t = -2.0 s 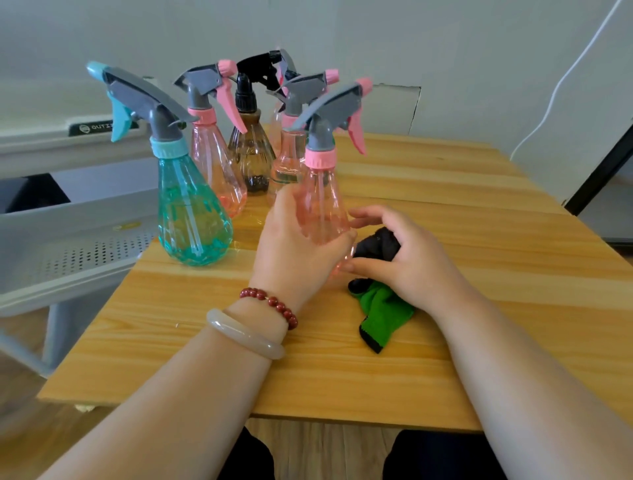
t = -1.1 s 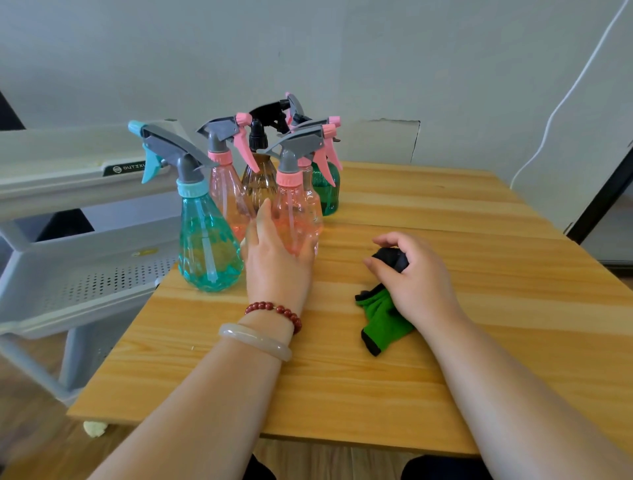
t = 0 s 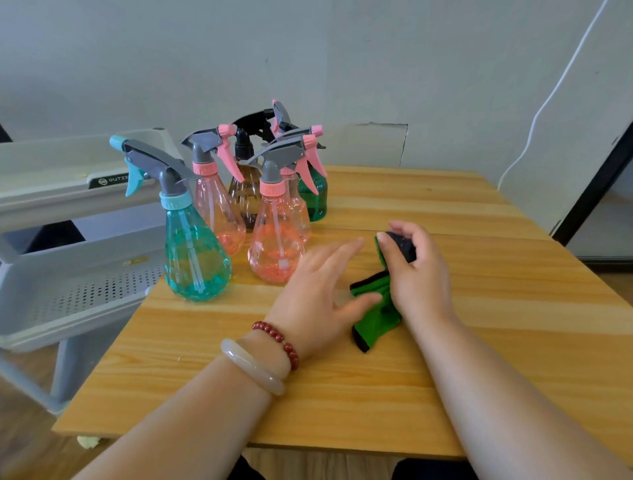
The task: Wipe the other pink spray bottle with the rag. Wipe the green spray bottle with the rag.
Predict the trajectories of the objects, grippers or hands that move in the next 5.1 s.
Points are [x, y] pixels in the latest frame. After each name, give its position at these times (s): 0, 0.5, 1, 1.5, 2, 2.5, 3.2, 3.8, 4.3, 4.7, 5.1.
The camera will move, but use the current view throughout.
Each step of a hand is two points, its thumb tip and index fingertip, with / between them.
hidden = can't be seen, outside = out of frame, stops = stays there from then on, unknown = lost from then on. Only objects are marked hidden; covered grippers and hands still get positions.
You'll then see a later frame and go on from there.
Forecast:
green and black rag: [380, 292] [364, 252] [362, 240] [368, 228] [368, 228] [368, 228] [368, 234] [371, 289] [355, 315] [346, 313] [405, 276]
dark green spray bottle with black trigger: [315, 194] [315, 194] [315, 194] [315, 194] [306, 187] [337, 184] [390, 192] [393, 231] [366, 246] stops
left hand: [381, 289]/[363, 233] [344, 248]/[350, 229] [365, 233]/[352, 214] [358, 226]/[347, 214] [350, 223]/[341, 211] [351, 223]/[342, 212] [354, 232]/[348, 223] [344, 281]/[349, 266] [343, 264]/[330, 229] [347, 260]/[334, 224] [355, 263]/[341, 228]
right hand: [380, 233]/[386, 220] [366, 215]/[364, 217] [363, 207]/[361, 209] [345, 178]/[346, 168] [305, 201]/[308, 176] [334, 197]/[341, 177] [371, 196]/[395, 175] [370, 242]/[395, 209] [366, 258]/[393, 232] [339, 326]/[345, 296] [410, 270]/[421, 271]

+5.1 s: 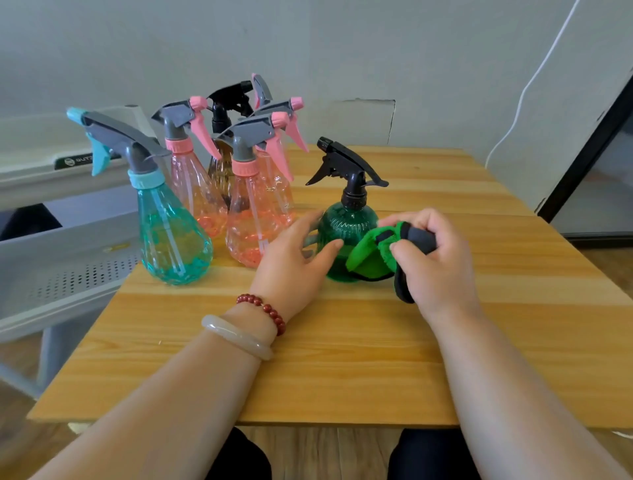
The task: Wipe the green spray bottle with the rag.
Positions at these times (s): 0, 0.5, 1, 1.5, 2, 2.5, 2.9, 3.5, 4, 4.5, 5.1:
green and black rag: [388, 253] [390, 247] [383, 165] [376, 174] [381, 177] [387, 181] [401, 189] [403, 189] [385, 170] [399, 177] [348, 173]
dark green spray bottle with black trigger: [348, 224] [349, 223] [355, 232] [355, 235] [359, 237] [359, 236] [358, 237] [357, 238] [361, 241] [363, 238] [353, 234]
left hand: [338, 242]/[324, 206] [368, 219]/[350, 196] [367, 222]/[307, 175] [366, 221]/[324, 162] [375, 223]/[332, 181] [372, 222]/[327, 181] [372, 222]/[325, 180] [370, 223]/[326, 178] [360, 215]/[328, 178] [353, 206]/[331, 179] [335, 201]/[335, 192]
right hand: [392, 247]/[404, 247] [386, 216]/[411, 215] [382, 146]/[398, 107] [376, 160]/[358, 133] [381, 148]/[369, 159] [375, 160]/[369, 148] [398, 169]/[387, 164] [396, 171]/[385, 157] [378, 151]/[367, 131] [400, 172]/[379, 152] [370, 172]/[350, 153]

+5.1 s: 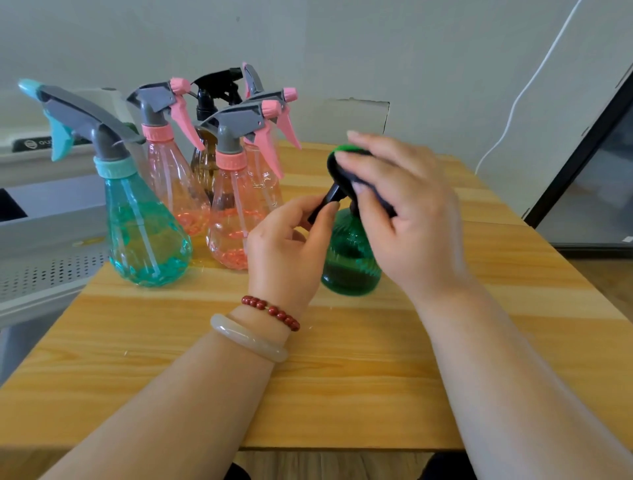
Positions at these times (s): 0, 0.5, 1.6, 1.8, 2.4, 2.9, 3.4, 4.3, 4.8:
green and black rag: [347, 170] [367, 207] [376, 227] [388, 251] [386, 221] [382, 219] [395, 225] [401, 250] [380, 224]
dark green spray bottle with black trigger: [349, 238] [345, 231] [342, 226] [343, 226] [348, 223] [344, 218] [351, 222] [346, 229] [352, 231]
left hand: [330, 201]/[331, 191] [324, 206]/[328, 193] [357, 242]/[328, 189] [357, 243]/[326, 187] [369, 250]/[328, 196] [365, 251]/[321, 197] [372, 249]/[326, 200] [356, 237]/[324, 195] [367, 246]/[334, 191]
right hand: [371, 171]/[350, 149] [368, 201]/[353, 187] [376, 214]/[364, 193] [386, 217]/[373, 207] [386, 201]/[373, 177] [382, 199]/[378, 177] [391, 204]/[387, 183] [388, 221]/[379, 212] [380, 197]/[365, 177]

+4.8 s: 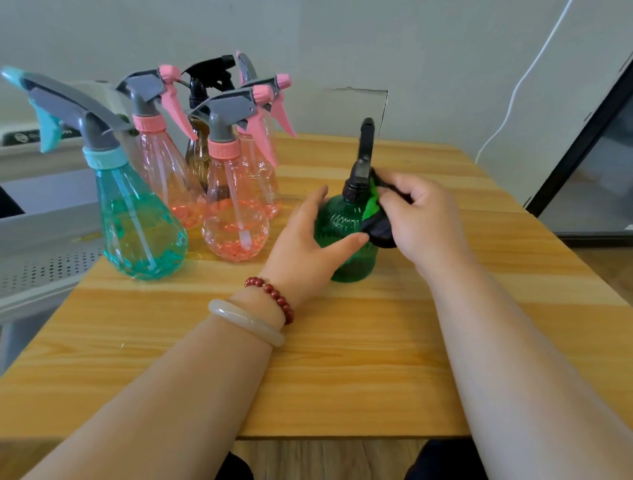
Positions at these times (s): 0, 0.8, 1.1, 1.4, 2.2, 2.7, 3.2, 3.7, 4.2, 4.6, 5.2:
green and black rag: [377, 213] [361, 203] [378, 194] [378, 197] [361, 219] [357, 228] [348, 235] [371, 222] [361, 234] [371, 234] [371, 239]
dark green spray bottle with black trigger: [348, 220] [339, 223] [346, 225] [343, 223] [330, 216] [328, 215] [322, 213] [331, 214] [327, 214] [332, 214] [332, 217]
left hand: [364, 234]/[330, 180] [365, 255]/[343, 190] [366, 258]/[347, 193] [360, 254]/[342, 189] [344, 245]/[329, 185] [349, 245]/[320, 187] [340, 239]/[314, 188] [354, 238]/[318, 184] [345, 234]/[316, 185] [345, 233]/[315, 181] [350, 232]/[317, 188]
right hand: [376, 184]/[361, 165] [363, 174]/[358, 162] [381, 169]/[380, 157] [383, 169]/[382, 156] [346, 200]/[345, 186] [345, 202]/[343, 193] [337, 205]/[326, 199] [359, 196]/[360, 173] [347, 205]/[341, 198] [364, 198]/[360, 188] [362, 201]/[357, 197]

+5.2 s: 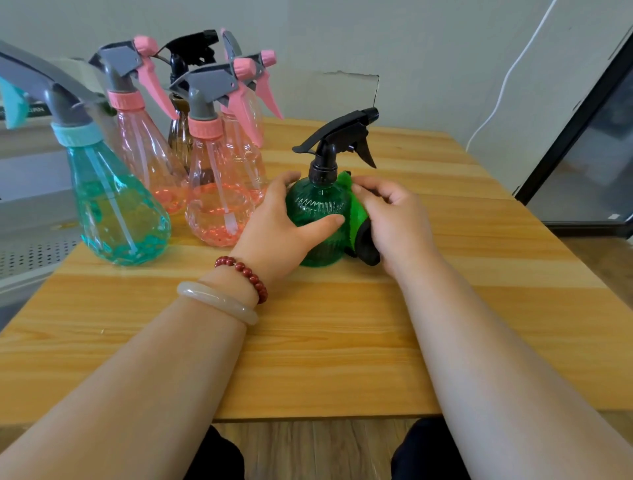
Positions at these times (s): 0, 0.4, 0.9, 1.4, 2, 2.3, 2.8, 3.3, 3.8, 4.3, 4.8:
green and black rag: [359, 223] [358, 225] [355, 223] [361, 226] [358, 235] [361, 234] [357, 237] [363, 235] [365, 231] [366, 227] [367, 226]
left hand: [338, 216]/[304, 171] [351, 218]/[314, 180] [348, 218]/[315, 178] [344, 220]/[314, 179] [346, 217]/[310, 179] [343, 216]/[309, 175] [350, 222]/[312, 175] [350, 216]/[316, 178] [341, 216]/[321, 174] [349, 223]/[317, 183] [358, 234]/[316, 189]

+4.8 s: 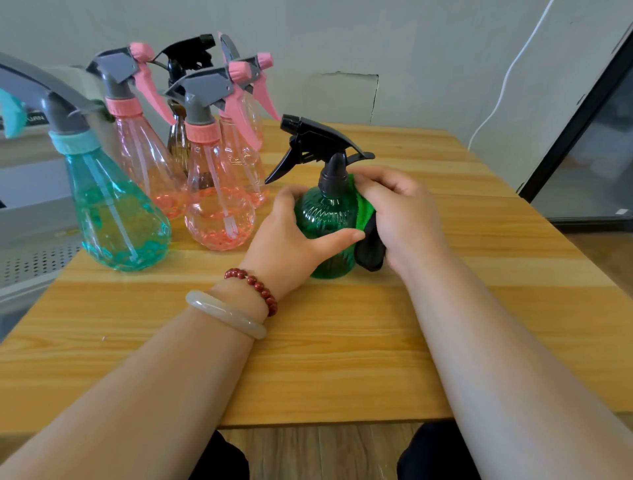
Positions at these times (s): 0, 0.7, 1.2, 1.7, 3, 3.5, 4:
green and black rag: [368, 228] [366, 240] [352, 210] [346, 201] [354, 206] [354, 199] [343, 212]
dark green spray bottle with black trigger: [329, 210] [330, 206] [314, 189] [305, 189] [310, 188] [309, 181] [309, 188]
left hand: [359, 236]/[316, 191] [357, 233]/[317, 180] [339, 184]/[321, 176] [326, 176]/[313, 171] [337, 189]/[305, 169] [304, 166]/[315, 169] [339, 185]/[322, 172]
right hand: [351, 181]/[338, 177] [355, 188]/[341, 189] [350, 164]/[331, 150] [337, 178]/[339, 143] [345, 165]/[342, 156] [347, 159]/[338, 147] [332, 178]/[326, 158]

